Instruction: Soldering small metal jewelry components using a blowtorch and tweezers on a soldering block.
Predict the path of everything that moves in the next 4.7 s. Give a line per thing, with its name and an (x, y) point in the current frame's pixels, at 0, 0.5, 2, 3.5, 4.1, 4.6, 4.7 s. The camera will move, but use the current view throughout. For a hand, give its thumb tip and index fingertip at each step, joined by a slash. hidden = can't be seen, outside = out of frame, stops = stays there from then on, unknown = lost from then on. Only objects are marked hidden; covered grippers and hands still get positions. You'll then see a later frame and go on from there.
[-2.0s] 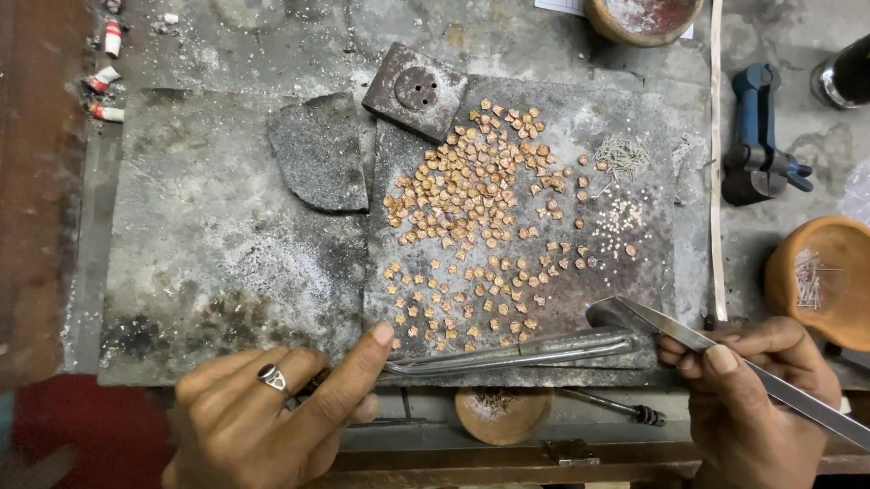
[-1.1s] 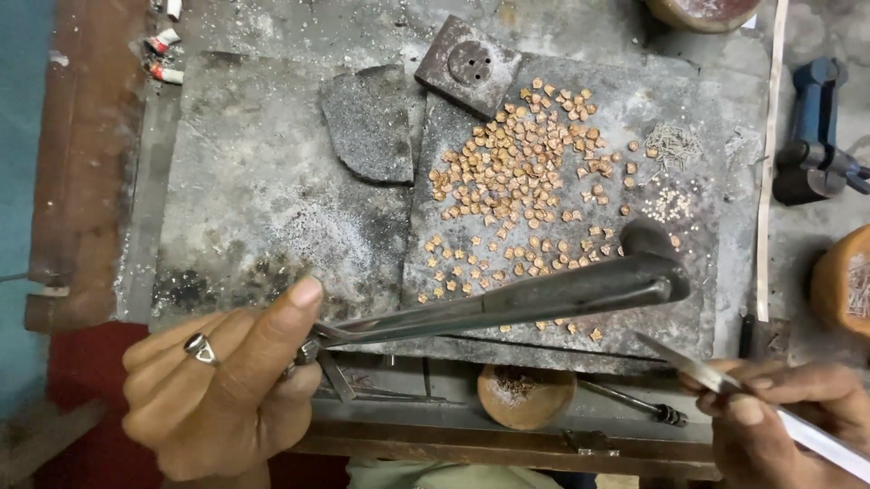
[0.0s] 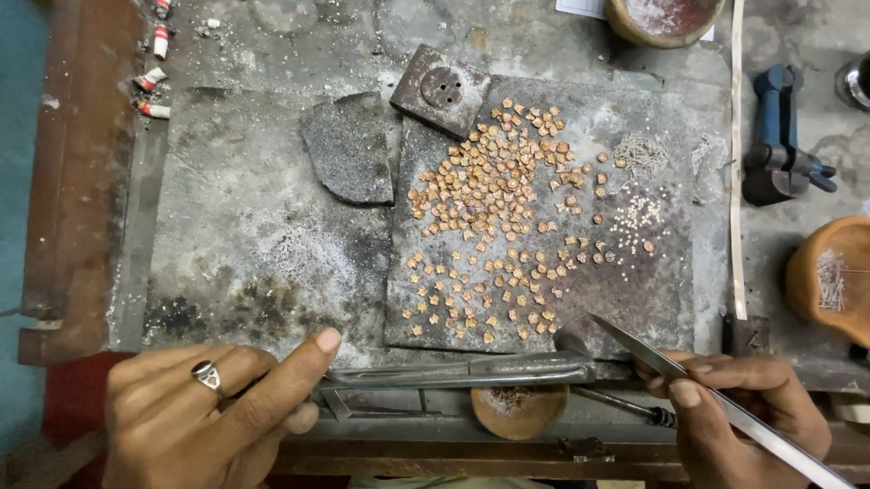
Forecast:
metal blowtorch: (455, 374) (462, 373) (461, 371) (463, 369) (464, 369) (390, 308) (385, 304)
long steel tweezers: (720, 405) (718, 407) (726, 398) (713, 401) (710, 400) (727, 408) (729, 426)
left hand: (311, 381)/(331, 341) (322, 385)/(341, 345) (323, 375)/(336, 344) (329, 381)/(343, 342) (326, 379)/(344, 343) (243, 359)/(216, 307) (239, 367)/(202, 308)
right hand: (679, 379)/(699, 383) (682, 383)/(700, 385) (691, 376)/(704, 379) (673, 374)/(686, 377) (671, 374)/(685, 376) (681, 392)/(691, 388) (692, 418)/(702, 408)

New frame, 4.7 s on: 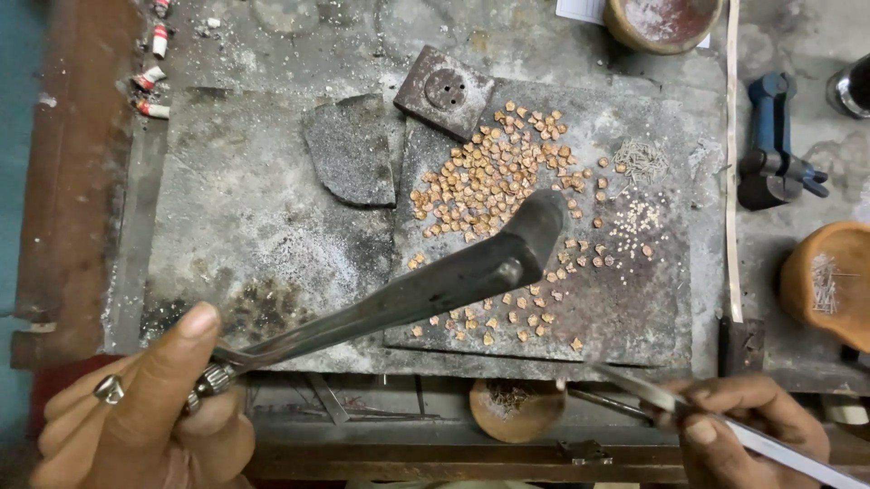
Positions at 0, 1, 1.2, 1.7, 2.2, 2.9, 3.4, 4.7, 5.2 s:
metal blowtorch: (387, 307) (391, 310) (398, 309) (412, 311) (419, 315) (421, 323) (407, 319) (418, 315) (431, 323)
long steel tweezers: (727, 428) (831, 400) (796, 409) (815, 320) (812, 238) outside hidden (788, 398) (768, 359)
orange clay bowl with pins: (835, 283) (835, 283) (835, 283) (835, 283) (835, 283) (835, 283) hidden (816, 267) (816, 267)
left hand: (240, 371)/(204, 311) (249, 385)/(216, 336) (255, 392)/(215, 334) (231, 364)/(210, 326) (246, 363)/(228, 322) (244, 357)/(227, 320) (244, 361)/(229, 325) (257, 354)/(238, 315) (275, 353)/(252, 313)
right hand: (691, 420)/(701, 410) (831, 416)/(840, 388) (771, 405)/(782, 388) (769, 293)/(782, 284) (739, 206)/(761, 194) outside unknown

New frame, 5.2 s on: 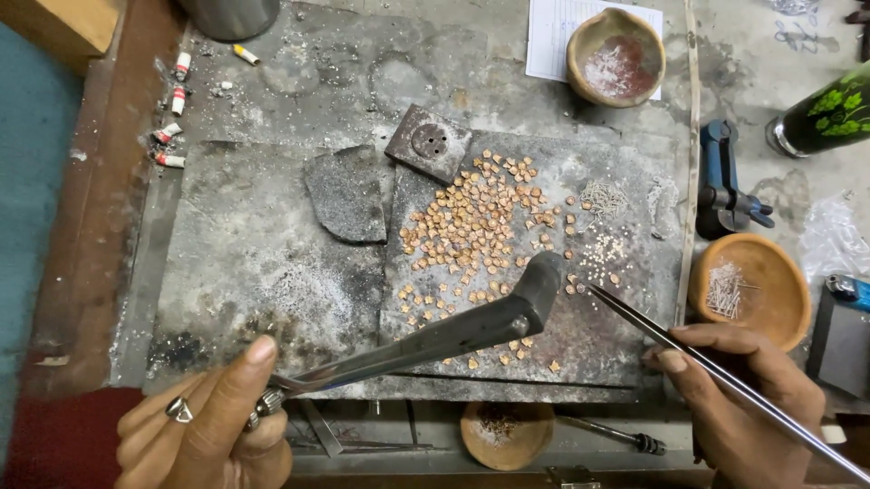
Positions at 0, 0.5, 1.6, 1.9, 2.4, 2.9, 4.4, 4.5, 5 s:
metal blowtorch: (412, 348) (422, 352) (427, 353) (423, 355) (430, 349) (431, 358) (419, 350) (418, 352) (428, 352)
long steel tweezers: (720, 376) (719, 383) (710, 392) (701, 389) (695, 390) (696, 398) (720, 373) (706, 361) (698, 376)
left hand: (271, 379)/(253, 341) (276, 395)/(259, 343) (277, 382)/(269, 342) (285, 391)/(270, 346) (283, 379)/(273, 337) (282, 394)/(274, 344) (263, 378)/(271, 342) (269, 381)/(272, 343) (290, 406)/(274, 345)
right hand: (666, 350)/(684, 339) (668, 369)/(679, 354) (655, 372)/(669, 353) (648, 370)/(658, 354) (636, 373)/(651, 348) (646, 385)/(655, 360) (666, 359)/(681, 335) (644, 338)/(657, 318) (640, 359)/(652, 336)

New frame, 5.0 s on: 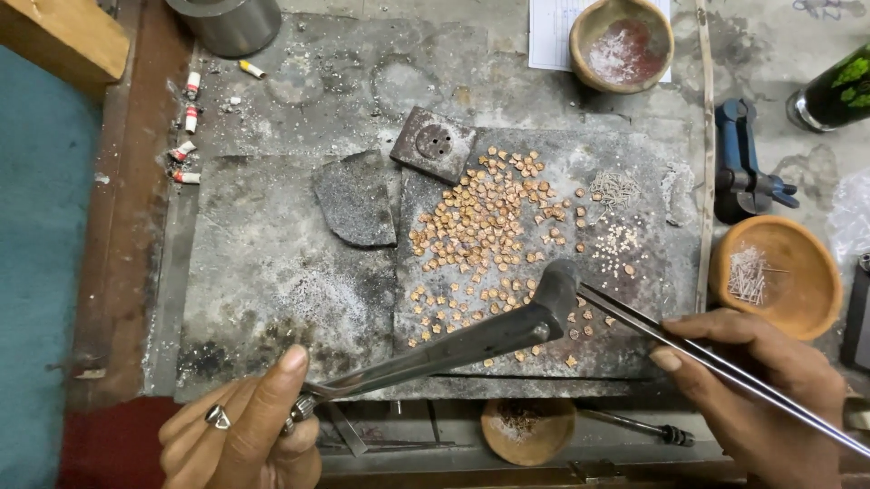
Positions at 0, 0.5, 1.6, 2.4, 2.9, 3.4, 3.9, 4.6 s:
long steel tweezers: (718, 367) (741, 368) (702, 419) (684, 429) (682, 427) (827, 255) (851, 194) (749, 228)
dark clay bowl with pins: hidden hidden (723, 157) (723, 157) (723, 157) (723, 157) (718, 137) (720, 172)
left hand: (306, 411)/(287, 353) (307, 404)/(291, 352) (311, 415)/(298, 357) (299, 404)/(289, 357) (305, 409)/(289, 357) (286, 388)/(290, 350) (297, 388)/(289, 345) (301, 393)/(290, 348)
right hand: (656, 351)/(668, 327) (692, 353)/(702, 333) (641, 401)/(650, 378) (638, 423)/(656, 391) (633, 415)/(644, 395) (803, 256)/(814, 221) (795, 176)/(783, 152) (726, 230)/(725, 207)

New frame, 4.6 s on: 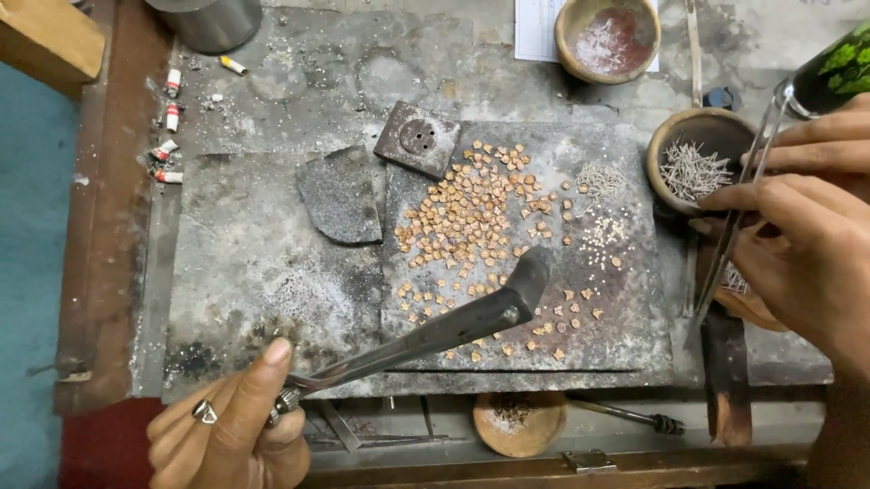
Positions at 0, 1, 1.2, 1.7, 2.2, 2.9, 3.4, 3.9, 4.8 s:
metal blowtorch: (416, 341) (418, 343) (418, 345) (421, 341) (420, 341) (420, 338) (419, 335) (423, 331) (433, 326)
long steel tweezers: (735, 217) (804, 178) (792, 169) (789, 169) (819, 154) (759, 149) (726, 142) (716, 174) (718, 214)
bunch of silver pins: hidden hidden hidden (697, 172) (746, 156) (645, 168) (563, 179) stops
left hand: (285, 391)/(273, 347) (290, 399)/(274, 349) (289, 404)/(276, 352) (297, 403)/(280, 351) (295, 398)/(280, 348) (293, 403)/(281, 348) (296, 408)/(282, 347) (307, 403)/(288, 346) (306, 407)/(293, 341)
right hand: (714, 219)/(712, 197) (813, 168)/(798, 154) (807, 155)/(791, 154) (799, 152)/(785, 166) (854, 166)/(845, 166) (780, 129)/(767, 144) (714, 126)/(706, 128) (689, 156)/(693, 165) (756, 234)/(738, 216)

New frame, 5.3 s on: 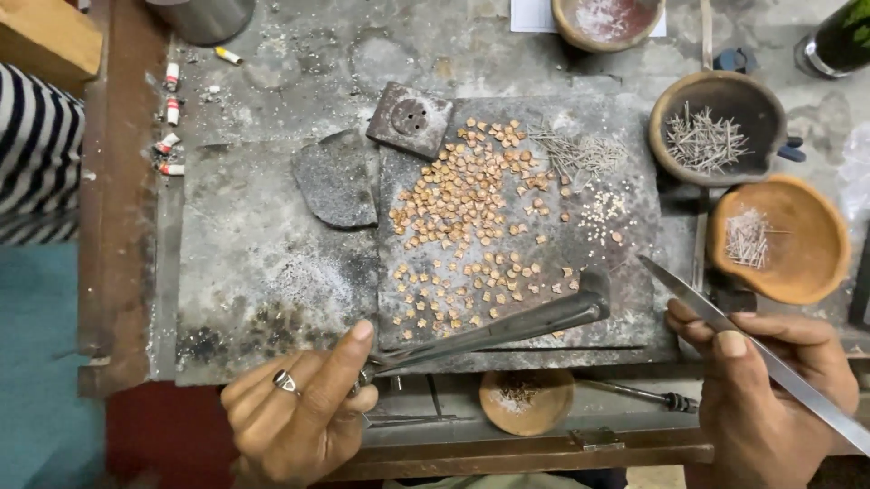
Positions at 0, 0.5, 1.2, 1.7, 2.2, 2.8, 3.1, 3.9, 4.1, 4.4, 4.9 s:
metal blowtorch: (487, 334) (514, 331) (515, 323) (514, 322) (518, 321) (473, 323) (474, 351) (490, 356) stops
long steel tweezers: (761, 357) (749, 373) (736, 363) (734, 360) (726, 355) (723, 362) (721, 385) (721, 383) (719, 382) stops
left hand: (371, 384)/(360, 333) (407, 370)/(406, 326) (412, 364)/(416, 321) (413, 362)/(414, 321) (416, 363)/(415, 319) (345, 360)/(336, 330) (347, 373)/(345, 342) (373, 375)/(377, 345) stops
right hand: (735, 329)/(747, 325) (720, 341)/(737, 345) (713, 337)/(725, 343) (711, 334)/(724, 342) (706, 334)/(724, 341) (704, 344)/(722, 344) (702, 372)/(723, 377) (700, 363)/(717, 367) (698, 362)/(714, 366) (699, 364)/(716, 366) (694, 355)/(711, 363)

